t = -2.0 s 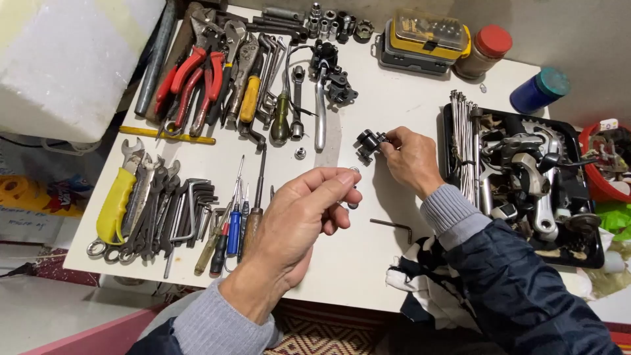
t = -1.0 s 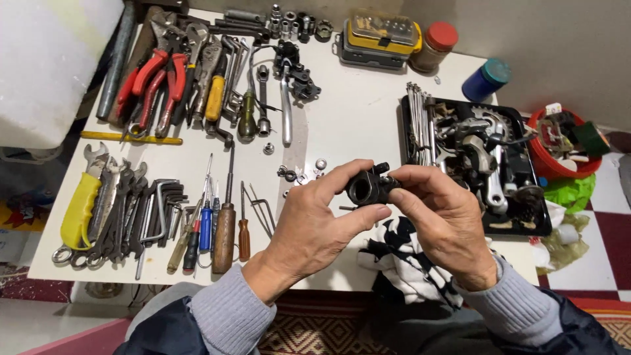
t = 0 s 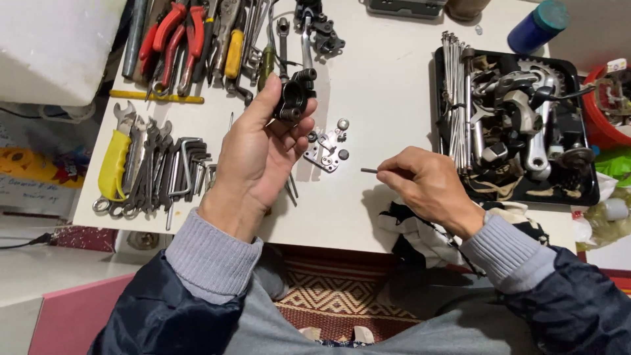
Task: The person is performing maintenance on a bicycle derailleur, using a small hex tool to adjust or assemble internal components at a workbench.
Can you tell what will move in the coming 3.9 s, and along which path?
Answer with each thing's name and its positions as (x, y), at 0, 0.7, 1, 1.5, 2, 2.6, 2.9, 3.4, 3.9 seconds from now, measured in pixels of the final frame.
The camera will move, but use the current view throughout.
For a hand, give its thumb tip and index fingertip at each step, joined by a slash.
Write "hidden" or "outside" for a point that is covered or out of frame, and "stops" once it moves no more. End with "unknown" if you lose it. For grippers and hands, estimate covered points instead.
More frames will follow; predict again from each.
black brake caliper body: (294, 97) (297, 106) (316, 112) (302, 108) (324, 134) (361, 198) (356, 194) (351, 191) (349, 191)
left hand: (275, 78)/(302, 87) (278, 85)/(299, 90) (298, 91)/(316, 95) (284, 89)/(305, 94) (325, 133)/(318, 116) (360, 215)/(359, 194) (360, 210)/(357, 184) (359, 205)/(348, 174) (360, 212)/(341, 172)
right hand: (380, 173)/(381, 172) (408, 220)/(415, 204) (417, 214)/(424, 214) (394, 219)/(408, 205) (384, 177)/(372, 172) (387, 185)/(377, 174) (388, 187)/(382, 175) (385, 192)/(379, 181) (393, 176)/(392, 170)

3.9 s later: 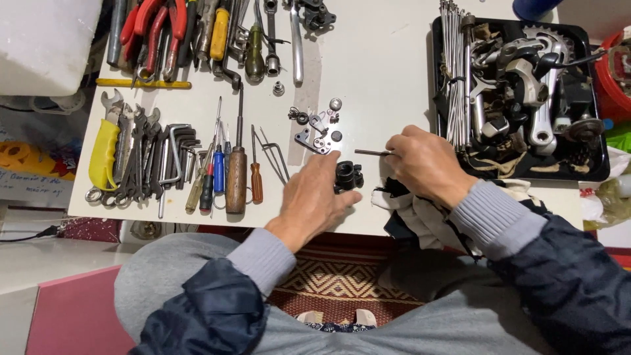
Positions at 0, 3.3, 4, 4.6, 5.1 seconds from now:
thin metal-framed eyeglasses: hidden (199, 286) (197, 293) (201, 291) (163, 318)
left hand: (355, 196)/(336, 156) (196, 275)/(198, 280) (184, 285)/(185, 289) (186, 283)/(187, 289) (158, 316)/(163, 329)
right hand: (391, 158)/(390, 152) (431, 181)/(436, 177) (429, 187)/(432, 181) unknown

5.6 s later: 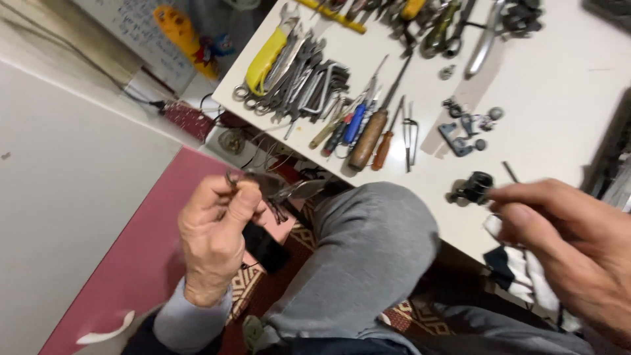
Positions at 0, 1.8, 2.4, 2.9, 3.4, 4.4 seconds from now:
thin metal-framed eyeglasses: (279, 187) (472, 309) (516, 280) (497, 269) (494, 265) (492, 246)
left hand: (251, 194)/(252, 190) (436, 305)/(441, 288) (444, 270)/(439, 262) (443, 238)/(440, 231) (455, 222)/(457, 212) (449, 264)/(417, 213)

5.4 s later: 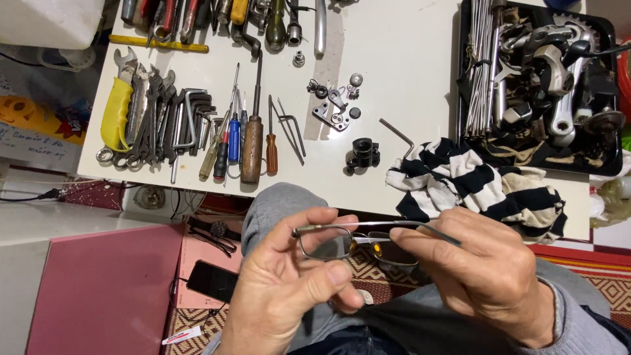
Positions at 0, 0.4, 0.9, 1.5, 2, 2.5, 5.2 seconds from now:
thin metal-framed eyeglasses: (363, 243) (366, 229) (364, 226) (367, 220) (375, 228) (369, 225) hidden
left hand: (347, 268)/(340, 217) (307, 246)/(320, 223) (345, 271)/(354, 275) (343, 253)/(352, 260) (353, 259)/(358, 254) (360, 268)/(370, 278) (357, 277)/(360, 246)
right hand: (412, 246)/(396, 235) (427, 237)/(397, 222) (411, 240)/(398, 227) (409, 237)/(407, 221) (407, 232)/(411, 222) (414, 225)/(404, 225) (562, 298)/(545, 275)

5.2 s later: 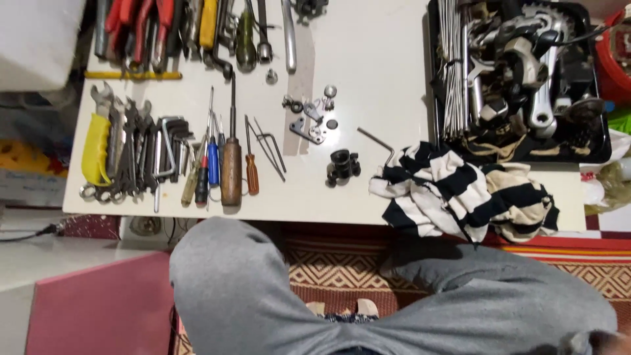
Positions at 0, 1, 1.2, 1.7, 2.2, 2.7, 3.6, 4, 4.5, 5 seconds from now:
black brake caliper body: (342, 166) (345, 162) (347, 156) (348, 139) (349, 138) (332, 129) (273, 103) (278, 104) (292, 124) (299, 128)
black caliper mounting bracket: (306, 131) (306, 131) (306, 131) (306, 131) (306, 131) (309, 133) (314, 135) (319, 131) (329, 122) (330, 124)
left hand: (314, 297)/(316, 265) (338, 207)/(320, 192) (325, 190)/(306, 172) (343, 162)/(329, 120) (347, 153)/(343, 123) (314, 112)/(323, 110) (257, 78)/(279, 88) (260, 79)/(281, 88) (313, 102)/(300, 119) (316, 115)/(306, 110)
right hand: (526, 302)/(509, 279) (339, 178)/(343, 148) (337, 170)/(345, 146) (354, 125)/(346, 144) (357, 130)/(349, 138) (338, 139)/(340, 122) (314, 139)/(327, 137) (325, 135)/(332, 133) (333, 128)/(342, 132) (338, 128)/(345, 134)

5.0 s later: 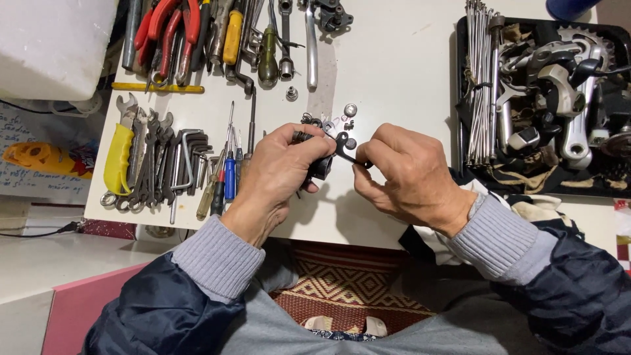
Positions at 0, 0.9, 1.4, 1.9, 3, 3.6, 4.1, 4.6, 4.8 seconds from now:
black brake caliper body: (315, 158) (323, 152) (338, 155) (352, 160) (362, 168) stops
black caliper mounting bracket: (348, 153) (361, 147) (391, 153) (380, 174) (380, 179) (382, 176) (378, 170) stops
left hand: (334, 147)/(324, 138) (337, 138)/(331, 129) (327, 113)/(349, 133) (342, 129)/(359, 138) (363, 138)/(380, 144) (362, 143)/(381, 146) (354, 148)/(373, 142) stops
right hand: (356, 157)/(363, 164) (370, 148)/(384, 151) (405, 134)/(401, 122) (385, 147)/(370, 139) (381, 145)/(381, 153) (382, 142)/(377, 150) (379, 161)/(367, 148) (380, 154)/(370, 144) (381, 153)/(370, 145)

